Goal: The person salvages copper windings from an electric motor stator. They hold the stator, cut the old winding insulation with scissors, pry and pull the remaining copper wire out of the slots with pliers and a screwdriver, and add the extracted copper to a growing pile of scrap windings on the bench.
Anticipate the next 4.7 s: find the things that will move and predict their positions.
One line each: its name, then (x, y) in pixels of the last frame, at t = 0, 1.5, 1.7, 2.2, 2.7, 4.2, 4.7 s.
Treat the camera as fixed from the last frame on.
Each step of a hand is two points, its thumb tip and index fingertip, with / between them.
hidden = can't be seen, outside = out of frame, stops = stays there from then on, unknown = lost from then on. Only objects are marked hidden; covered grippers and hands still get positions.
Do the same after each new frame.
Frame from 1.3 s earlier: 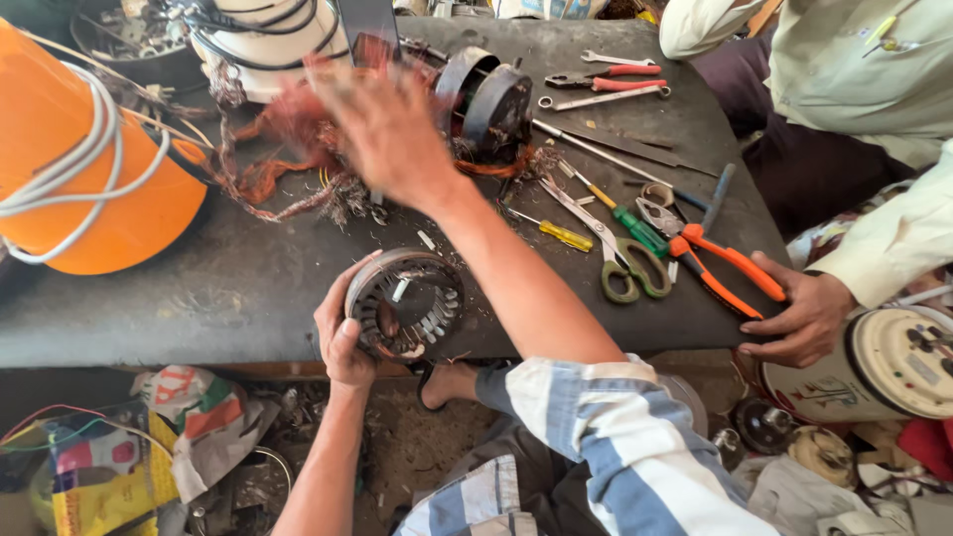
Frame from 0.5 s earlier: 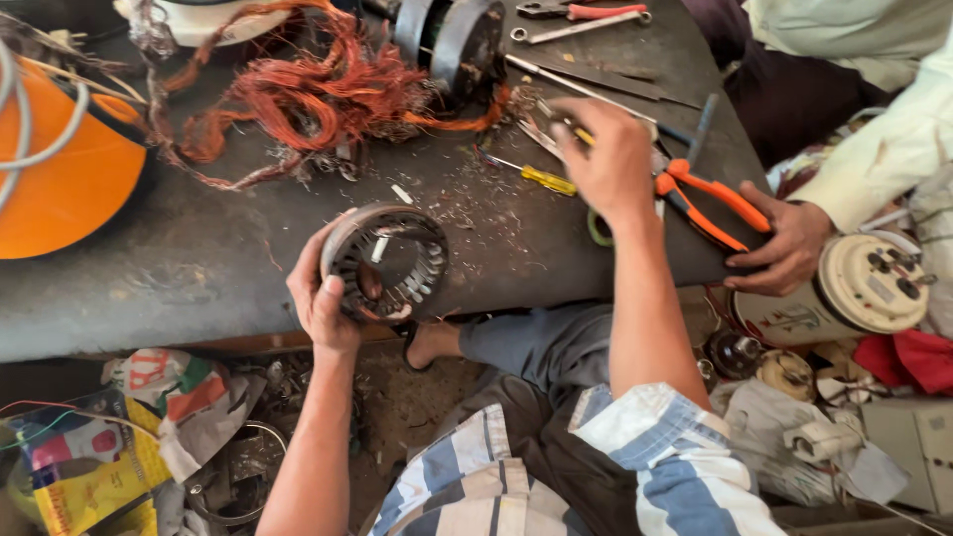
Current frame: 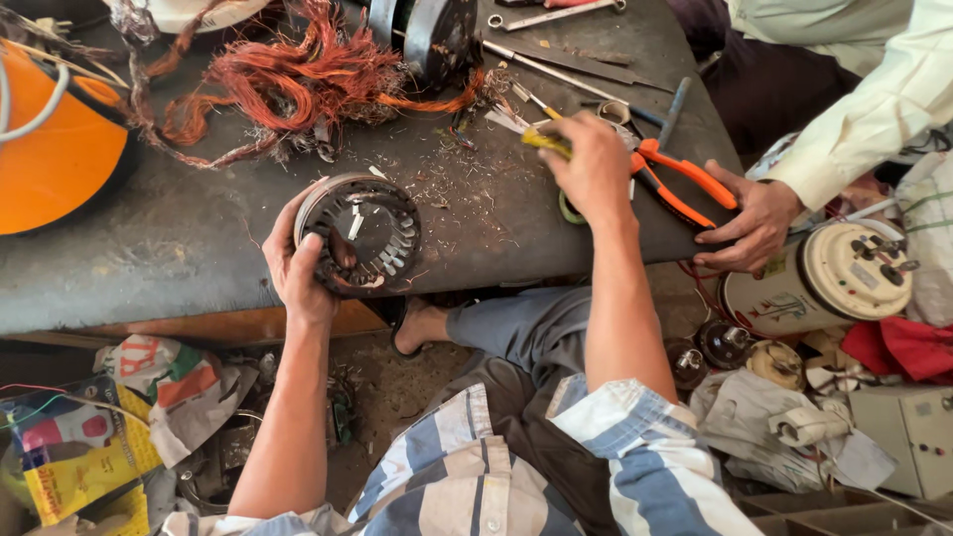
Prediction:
ring-shaped metal motor stator: (357, 234) (394, 236) (402, 236) (403, 227) (399, 228) (451, 216) (444, 192)
left hand: (315, 231)/(322, 178) (400, 194)/(380, 159) (400, 191)/(386, 167) (410, 173)/(394, 161) (406, 162)/(390, 159) (452, 147)/(443, 128) (471, 169)/(421, 87)
right hand: (540, 154)/(545, 129) (440, 254)/(438, 232) (414, 293)/(408, 269) (423, 292)/(410, 278) (408, 290)/(404, 275) (499, 209)/(490, 167) (508, 199)/(503, 156)

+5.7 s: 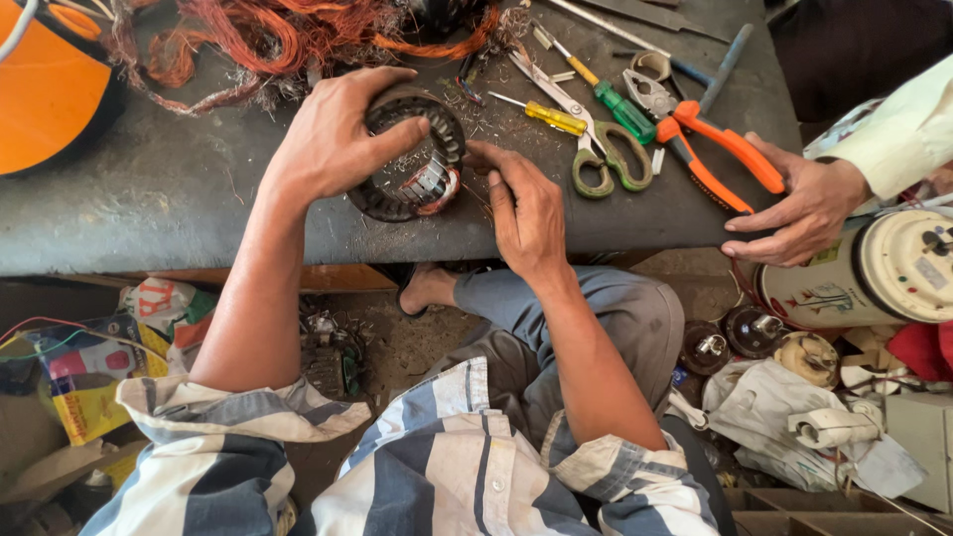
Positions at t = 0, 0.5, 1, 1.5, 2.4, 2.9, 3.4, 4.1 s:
ring-shaped metal motor stator: (407, 158) (405, 156) (417, 139) (415, 132) (422, 153) (413, 149) (413, 133) (414, 130)
green-handled screwdriver: (600, 89) (600, 89) (600, 89) (600, 89) (600, 89) (601, 88) (609, 94) (546, 294)
left hand: (422, 128)/(402, 73) (429, 124)/(422, 80) (466, 106)/(454, 63) (470, 91)/(479, 86) (479, 125)/(508, 120) (456, 108)/(488, 110) (448, 93)/(490, 95) (444, 83)/(476, 87)
right hand: (493, 171)/(475, 142) (484, 176)/(479, 143) (331, 323)/(323, 271) (339, 405)/(324, 347) (568, 142)/(576, 117) (612, 86)/(614, 62) (609, 109)/(608, 72) (549, 312)/(548, 275)

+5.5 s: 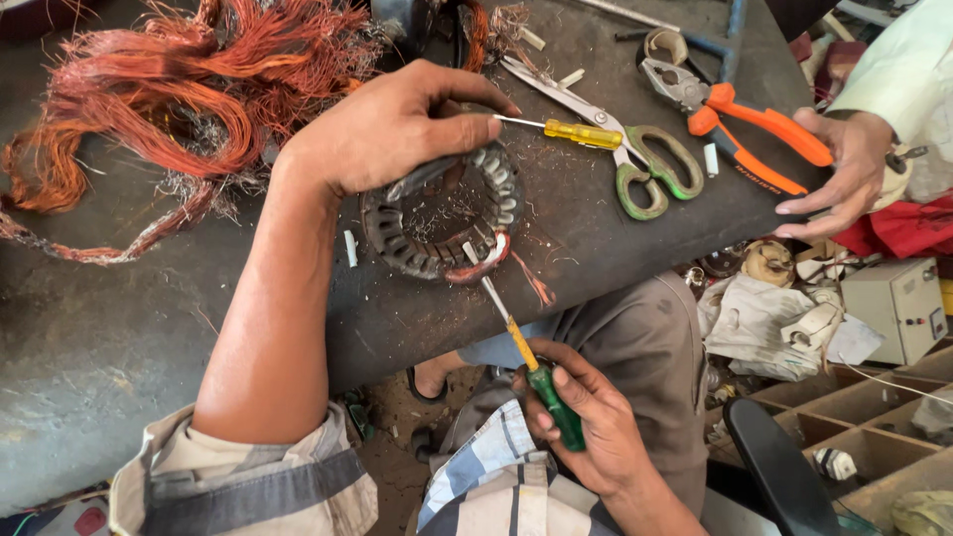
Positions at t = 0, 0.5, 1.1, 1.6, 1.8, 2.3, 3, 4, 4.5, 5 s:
ring-shaped metal motor stator: (439, 205) (471, 221) (470, 232) (445, 204) (443, 205) (441, 202) (440, 200) (454, 210) stops
green-handled screwdriver: (530, 365) (561, 365) (570, 362) (660, 283) (620, 238) (682, 354) (645, 334) (510, 278) (670, 277) (691, 288)
left hand: (493, 136)/(506, 109) (530, 171)/(515, 132) (545, 185)/(519, 132) (499, 154)/(493, 114) (499, 155)/(492, 117) (496, 148)/(497, 116) (491, 146)/(488, 123) (519, 149)/(502, 129) (515, 135)/(494, 120) (520, 142)/(498, 125)
right hand: (563, 374)/(533, 349) (592, 374)/(563, 346) (601, 418)/(569, 374) (661, 337)/(658, 291) (638, 286)/(639, 242) (704, 373)/(732, 351) (676, 360)/(684, 339) (483, 315)/(503, 257) (758, 296)/(822, 249) (779, 337)/(859, 311)

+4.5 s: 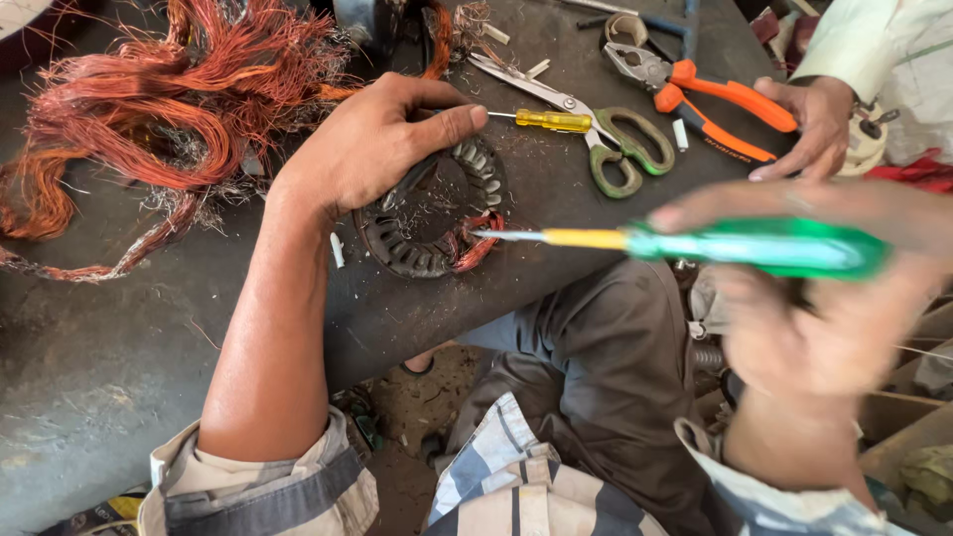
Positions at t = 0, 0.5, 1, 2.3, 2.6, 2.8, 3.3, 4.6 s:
ring-shaped metal motor stator: (429, 203) (432, 204) (430, 203) (416, 188) (416, 182) (415, 181) (425, 193) (428, 206)
green-handled screwdriver: (640, 241) (665, 253) (677, 279) (535, 357) (534, 356) (510, 349) (563, 310) (550, 211)
left hand: (483, 123)/(464, 113) (488, 129)/(468, 118) (483, 125)/(468, 120) (441, 78)/(447, 107) (422, 81)/(441, 113) (434, 80)/(443, 117) (468, 130)/(462, 111) (487, 143)/(476, 119)
right hand: (720, 248)/(773, 195) (749, 289)/(822, 255) (752, 320)/(805, 277) (573, 448)/(601, 444) (554, 440)/(577, 441) (533, 421)/(557, 423) (582, 378)/(611, 382) (538, 234)/(568, 181)

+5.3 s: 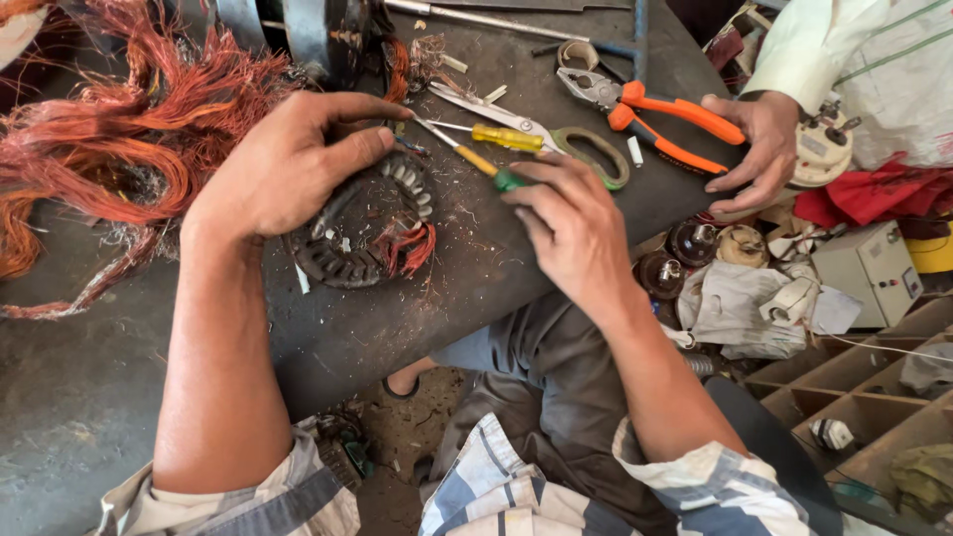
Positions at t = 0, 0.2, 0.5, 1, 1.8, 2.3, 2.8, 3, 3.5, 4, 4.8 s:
ring-shaped metal motor stator: (363, 216) (369, 218) (371, 221) (367, 218) (373, 221) (406, 230) (411, 230) stops
green-handled scissors: (548, 140) (548, 140) (548, 140) (548, 140) (554, 145) (602, 159) (540, 404) (521, 379) (474, 346) stops
left hand: (390, 144)/(401, 116) (392, 148)/(399, 122) (395, 144)/(392, 126) (397, 144)/(391, 125) (368, 184)/(414, 120) (434, 226)/(468, 124) (444, 215)/(474, 141) (447, 218)/(478, 143) (445, 221)/(469, 139) (451, 229)/(480, 138) (452, 230)/(477, 142)
right hand: (520, 213)/(518, 199) (450, 267)/(445, 233) (418, 282)/(401, 245) (413, 274)/(421, 250) (585, 183)/(584, 148) (634, 228)/(640, 144) (602, 458)/(532, 405) (566, 432)/(503, 385) (491, 381)/(439, 342) (485, 386)/(439, 338) (496, 374)/(438, 350)

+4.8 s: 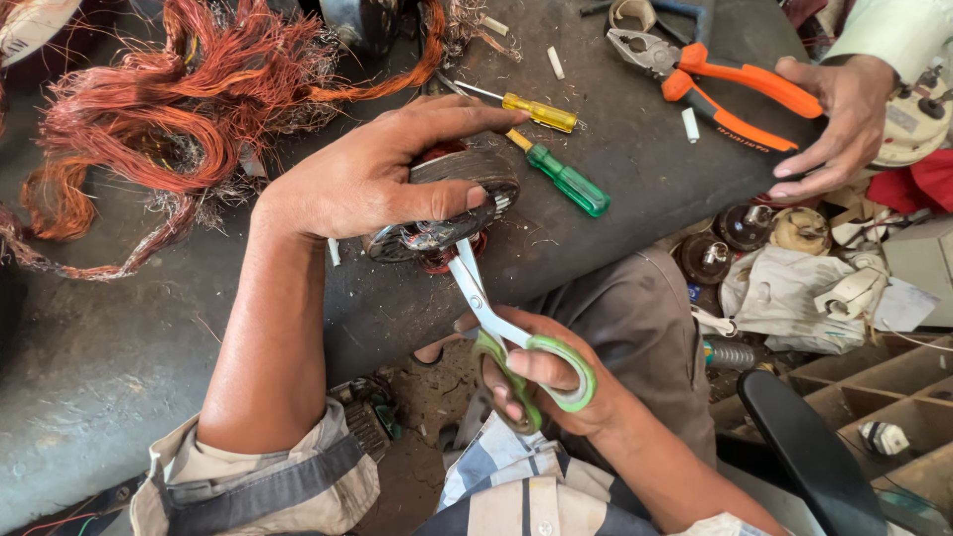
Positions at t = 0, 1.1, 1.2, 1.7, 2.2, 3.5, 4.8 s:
ring-shaped metal motor stator: (442, 207) (438, 207) (440, 207) (438, 206) (439, 208) (433, 207) (425, 195)
green-handled scissors: (496, 328) (490, 317) (489, 309) (487, 309) (518, 341) (492, 310) (624, 123)
left hand: (480, 208)/(511, 113) (474, 213)/(512, 119) (474, 214)/(513, 120) (469, 209)/(507, 115) (470, 208)/(506, 120) (462, 205)/(494, 122) (455, 167)/(482, 115)
right hand: (520, 358)/(463, 328) (520, 335)/(452, 322) (523, 322)/(453, 318) (519, 328)/(456, 322) (502, 360)/(496, 299) (508, 336)/(464, 329) (464, 262)/(462, 210)

